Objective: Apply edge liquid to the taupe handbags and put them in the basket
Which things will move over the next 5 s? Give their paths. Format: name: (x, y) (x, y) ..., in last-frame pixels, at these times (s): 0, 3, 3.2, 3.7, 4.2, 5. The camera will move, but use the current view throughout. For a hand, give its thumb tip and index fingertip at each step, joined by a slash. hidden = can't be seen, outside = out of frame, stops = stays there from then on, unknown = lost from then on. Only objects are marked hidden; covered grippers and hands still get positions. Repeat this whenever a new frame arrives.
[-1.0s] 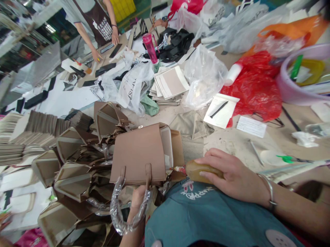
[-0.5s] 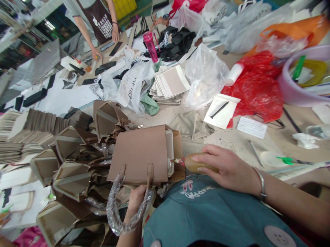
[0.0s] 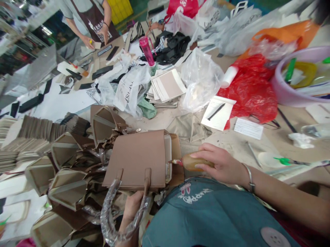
taupe handbag with plastic-wrapped handles: (138, 161) (127, 169) (127, 164) (129, 158) (128, 159) (131, 149)
amber squeeze bottle with red nozzle: (195, 163) (183, 160) (183, 161) (184, 163) (183, 163) (183, 150)
left hand: (144, 199)/(144, 205) (125, 173)/(127, 171) (130, 157)/(134, 159) (133, 150)/(136, 151) (132, 151)/(136, 151) (134, 139)/(137, 140)
right hand: (199, 164)/(191, 158) (185, 158)/(179, 155) (186, 161)/(180, 156) (190, 165)/(183, 162) (191, 166)/(183, 165) (189, 154)/(183, 151)

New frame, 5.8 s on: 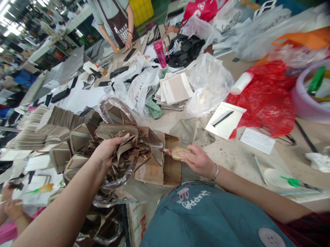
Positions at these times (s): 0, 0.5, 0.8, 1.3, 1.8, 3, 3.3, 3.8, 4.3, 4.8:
amber squeeze bottle with red nozzle: (180, 154) (180, 150) (180, 156) (180, 158) (181, 148) (183, 148) (181, 148) (184, 145) (182, 149) (182, 149)
right hand: (186, 159)/(179, 154) (185, 155)/(179, 151) (184, 161)/(178, 157) (185, 163)/(179, 159) (185, 153)/(180, 148) (186, 151)/(182, 143) (183, 151)/(179, 144) (188, 148)/(184, 139) (185, 151)/(181, 144) (184, 151)/(180, 144)

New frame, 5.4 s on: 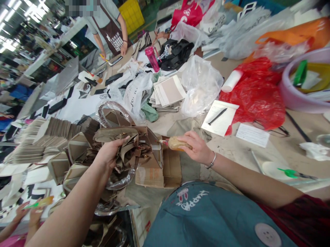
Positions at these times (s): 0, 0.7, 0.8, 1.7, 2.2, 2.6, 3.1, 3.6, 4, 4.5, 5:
amber squeeze bottle with red nozzle: (177, 143) (178, 144) (177, 142) (177, 143) (174, 129) (177, 136) (176, 128) (188, 132) (175, 132) (177, 140) (178, 143)
right hand: (182, 146)/(176, 138) (182, 147)/(176, 141) (182, 145)/(176, 139) (182, 146)/(176, 140) (181, 134)/(174, 125) (181, 139)/(175, 133) (180, 132)/(174, 122) (191, 135)/(188, 125) (180, 134)/(175, 126) (180, 141)/(176, 134) (180, 143)/(176, 138)

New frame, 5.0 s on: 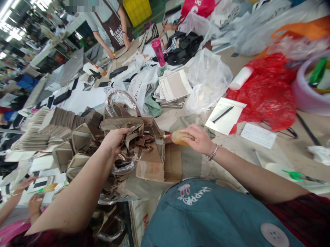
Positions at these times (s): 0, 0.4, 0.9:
amber squeeze bottle with red nozzle: (181, 138) (181, 148) (184, 140)
right hand: (183, 138)/(180, 133) (183, 147)/(180, 143) (186, 139)/(184, 132)

